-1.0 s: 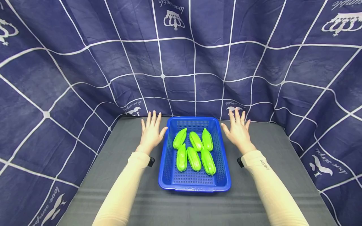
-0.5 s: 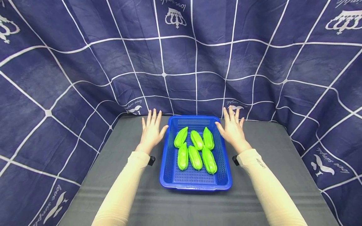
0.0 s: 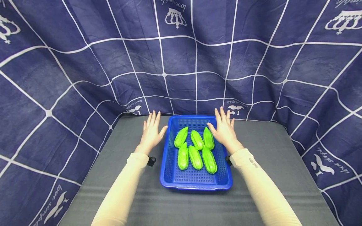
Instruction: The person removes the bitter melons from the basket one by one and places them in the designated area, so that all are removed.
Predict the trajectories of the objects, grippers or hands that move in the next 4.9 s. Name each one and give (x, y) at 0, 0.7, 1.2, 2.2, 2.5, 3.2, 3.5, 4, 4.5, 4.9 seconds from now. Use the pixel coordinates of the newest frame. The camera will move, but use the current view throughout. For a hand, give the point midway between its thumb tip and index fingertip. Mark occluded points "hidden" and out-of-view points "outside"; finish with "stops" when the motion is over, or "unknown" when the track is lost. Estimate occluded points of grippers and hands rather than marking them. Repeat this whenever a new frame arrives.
green bitter melon: (181, 137) (181, 137) (181, 137) (181, 137) (181, 137) (180, 137) (180, 136) (180, 135) (183, 127) (193, 121)
left hand: (160, 119) (161, 128) (162, 134) (165, 142) stops
right hand: (211, 116) (196, 121) (191, 125) (183, 132) (183, 133) (181, 137) (181, 137) (179, 137) (182, 129) (193, 122)

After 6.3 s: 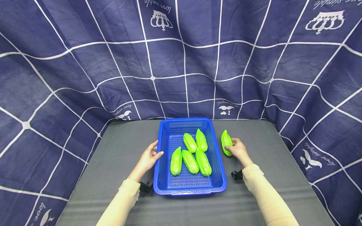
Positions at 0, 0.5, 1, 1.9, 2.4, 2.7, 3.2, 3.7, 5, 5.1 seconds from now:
right hand: (229, 144) (228, 147) (228, 146) (230, 138) (211, 125) (200, 124) (189, 132) (185, 139) (187, 145) (187, 145)

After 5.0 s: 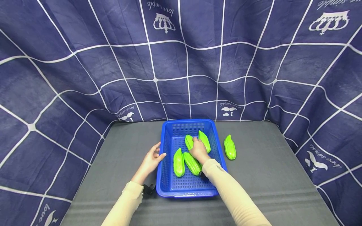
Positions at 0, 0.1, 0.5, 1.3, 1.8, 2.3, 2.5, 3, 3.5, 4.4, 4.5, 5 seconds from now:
green bitter melon: (190, 144) (190, 143) (190, 141) (211, 125) (235, 129) (241, 137) (242, 140) (241, 147) (241, 149) stops
right hand: (190, 146) (190, 146) (189, 142) (214, 128) (238, 132) (246, 139) (246, 143) (247, 150) (246, 151) (248, 150) (248, 150) (248, 139)

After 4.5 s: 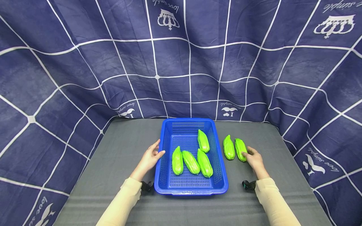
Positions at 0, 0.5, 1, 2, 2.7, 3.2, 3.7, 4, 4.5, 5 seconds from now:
green bitter melon: (204, 141) (204, 141) (204, 141) (204, 141) (202, 138) (200, 139) (199, 139) (199, 139) (199, 138) (200, 134)
right hand: (247, 151) (247, 139) (230, 128) (201, 133) (199, 138) (198, 142) (198, 142) (198, 143) (198, 142) (201, 136)

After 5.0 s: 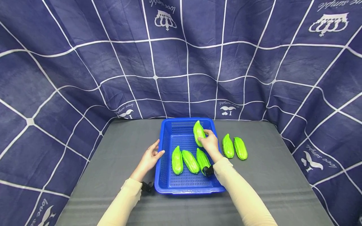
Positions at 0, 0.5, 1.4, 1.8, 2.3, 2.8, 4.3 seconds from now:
green bitter melon: (199, 134) (209, 128) (254, 139) (254, 144) (252, 146) stops
right hand: (200, 135) (213, 130) (260, 142) (259, 147) (258, 148) (256, 149) (256, 139)

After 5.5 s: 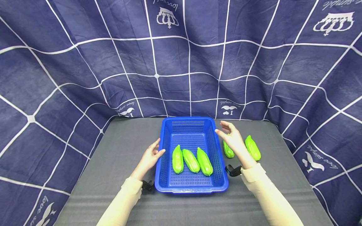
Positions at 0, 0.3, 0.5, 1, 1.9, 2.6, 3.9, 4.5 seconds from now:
right hand: (218, 127) (208, 130) (204, 133) (198, 141) (200, 147) (199, 151) (199, 158) (198, 151)

